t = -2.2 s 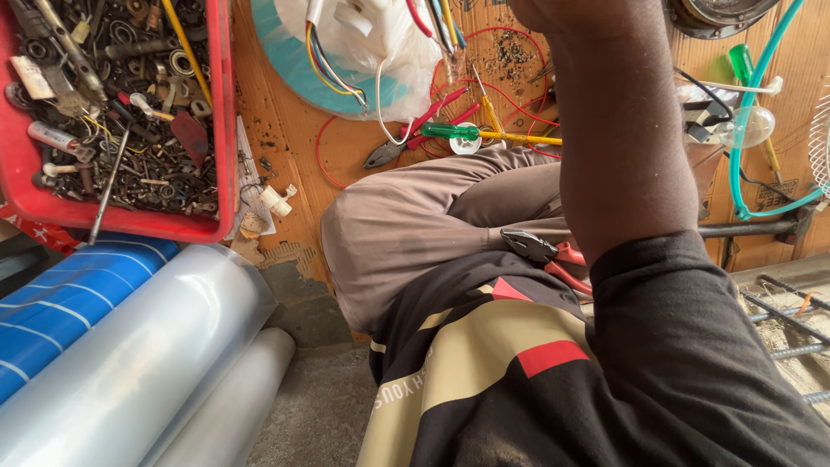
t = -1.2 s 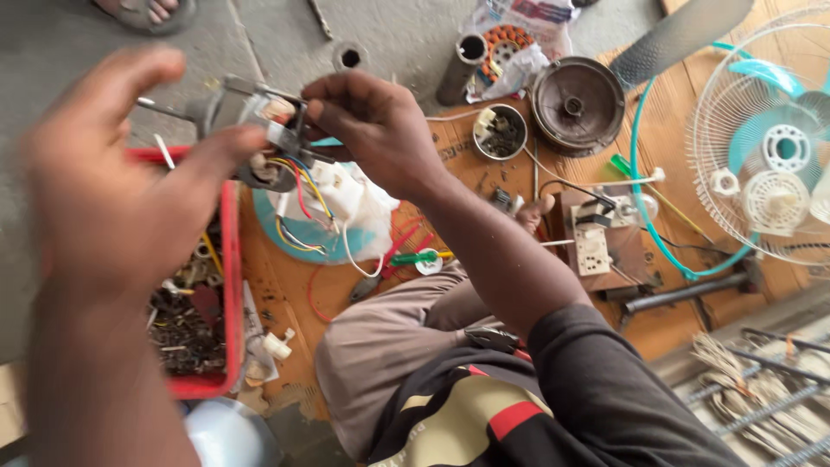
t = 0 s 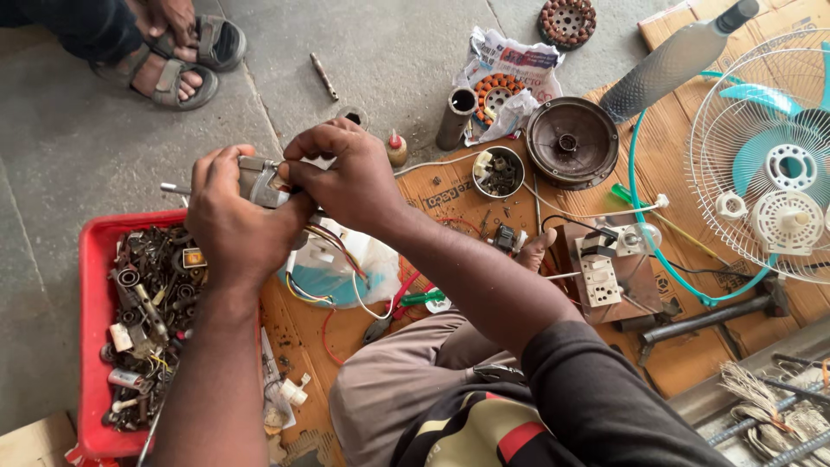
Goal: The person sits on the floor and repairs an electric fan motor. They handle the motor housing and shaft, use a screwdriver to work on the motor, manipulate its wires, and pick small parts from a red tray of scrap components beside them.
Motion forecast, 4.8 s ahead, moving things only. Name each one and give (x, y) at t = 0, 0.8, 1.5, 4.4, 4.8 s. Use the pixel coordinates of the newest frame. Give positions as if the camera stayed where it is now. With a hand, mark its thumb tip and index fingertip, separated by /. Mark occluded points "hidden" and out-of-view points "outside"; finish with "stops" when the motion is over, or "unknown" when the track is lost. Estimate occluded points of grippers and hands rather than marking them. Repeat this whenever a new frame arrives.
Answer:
left hand: (298, 189)/(247, 153) (300, 169)/(246, 148) (302, 176)/(246, 146) unknown
right hand: (286, 175)/(290, 163) (279, 148)/(298, 149) (277, 160)/(295, 157) (350, 185)/(352, 174) (358, 192)/(363, 180)

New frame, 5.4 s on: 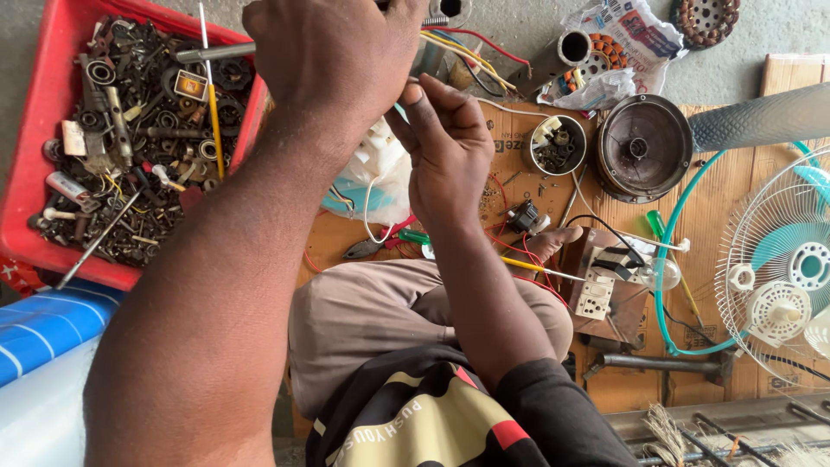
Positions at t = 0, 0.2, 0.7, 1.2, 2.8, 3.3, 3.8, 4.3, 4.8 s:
metal fan motor with shaft and wires: (350, 32) (353, 24) (348, 13) (348, 15) (344, 16) (349, 20) (355, 24) (361, 28) (368, 27)
small yellow-handled screwdriver: hidden hidden hidden hidden hidden (458, 229) (482, 196) (471, 87) (462, 82)
right hand: (418, 103)/(422, 88) (397, 114)/(394, 91) (381, 96)/(372, 88) (385, 97)/(381, 90) (381, 104)/(374, 93) (467, 224)/(470, 219) (470, 207)/(479, 185) (471, 109)/(483, 77) (457, 96)/(468, 66)

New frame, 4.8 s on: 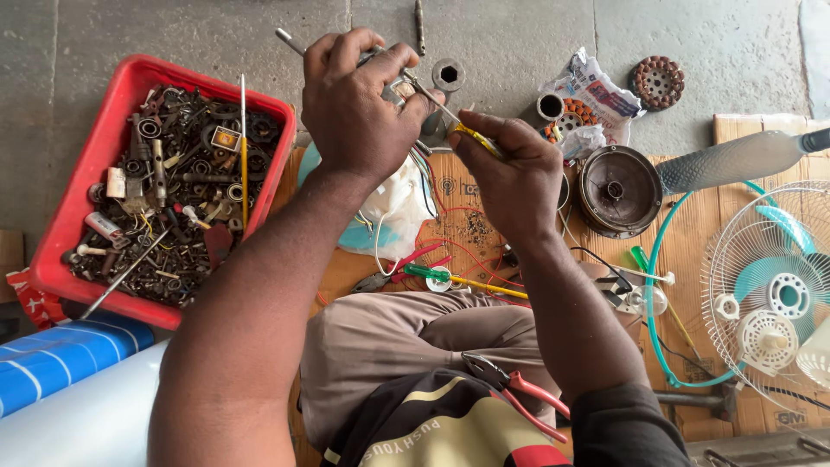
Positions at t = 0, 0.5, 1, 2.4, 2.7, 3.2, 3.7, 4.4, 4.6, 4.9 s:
metal fan motor with shaft and wires: (386, 88) (387, 88) (375, 96) (370, 100) (368, 97) (371, 95) (379, 90) (385, 95) (380, 92) (370, 93)
small yellow-handled screwdriver: (462, 127) (449, 124) (431, 117) (438, 133) (416, 111) (429, 128) (438, 112) (447, 131) (432, 115) (438, 134)
left hand: (432, 98)/(411, 67) (433, 93)/(411, 68) (413, 99)/(400, 84) (399, 105)/(384, 90) (397, 101)/(389, 84) (411, 103)/(392, 72) (417, 95)/(396, 71) (421, 95)/(402, 71) (415, 95)/(397, 74) (403, 102)/(394, 72)
right hand: (458, 139)/(465, 117) (460, 114)/(456, 133) (435, 127)/(437, 139) (423, 118)/(430, 119) (423, 111)/(425, 134) (432, 111)/(431, 127) (438, 107)/(436, 128) (436, 120)/(440, 116) (440, 113)/(446, 119) (429, 120)/(427, 111)

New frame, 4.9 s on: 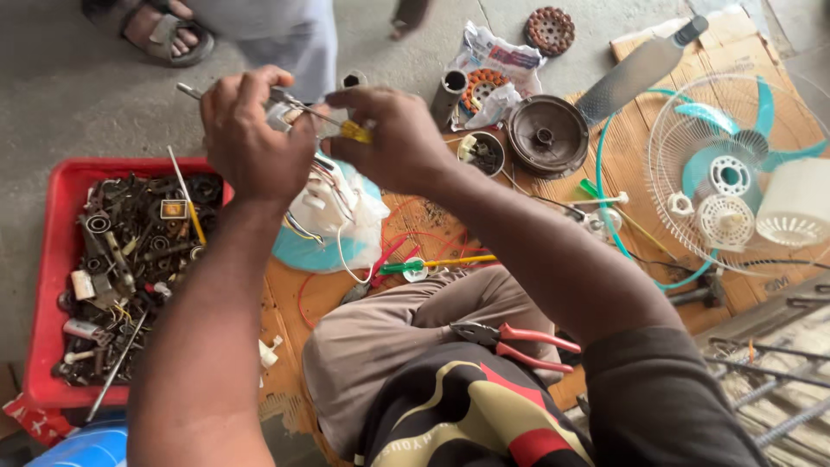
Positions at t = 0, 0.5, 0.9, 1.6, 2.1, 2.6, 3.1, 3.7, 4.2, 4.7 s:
metal fan motor with shaft and wires: (279, 114) (279, 115) (294, 115) (298, 121) (295, 122) (289, 124) stops
small yellow-handled screwdriver: (348, 128) (319, 124) (355, 131) (374, 142) (350, 129) (332, 133) (335, 138) (326, 130) (322, 125) (334, 135)
left hand: (312, 113)/(292, 89) (317, 115)/(292, 92) (320, 109)/(297, 86) (334, 100)/(302, 89) (332, 103)/(302, 91) (330, 113)/(296, 98) (326, 111)/(291, 95) (323, 109)/(279, 101) stops
right hand: (336, 119)/(332, 112) (337, 128)/(335, 130) (353, 152)/(340, 136) (358, 125)/(354, 116) (346, 131)/(353, 123) (338, 120)/(338, 130) (326, 126)/(331, 138) (330, 121)/(333, 129) (333, 131)/(335, 131) (331, 119)/(336, 132)

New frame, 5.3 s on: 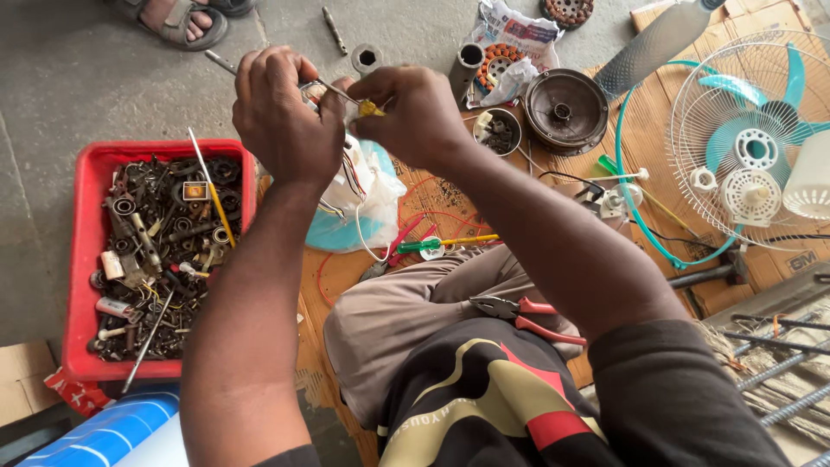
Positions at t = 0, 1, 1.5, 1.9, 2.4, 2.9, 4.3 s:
small yellow-handled screwdriver: (364, 106) (345, 97) (365, 108) (369, 109) (353, 104) (354, 109) (377, 125)
left hand: (348, 80)/(303, 68) (341, 81)/(297, 64) (334, 82)/(297, 63) (336, 87)/(296, 60) (345, 100)/(296, 66) (324, 111)/(280, 53) (324, 100)/(275, 52)
right hand: (351, 105)/(358, 94) (349, 98)/(351, 97) (354, 86)/(359, 102) (359, 88)/(369, 89) (356, 88)/(368, 89) (355, 104)/(356, 94) (355, 99)/(351, 105)

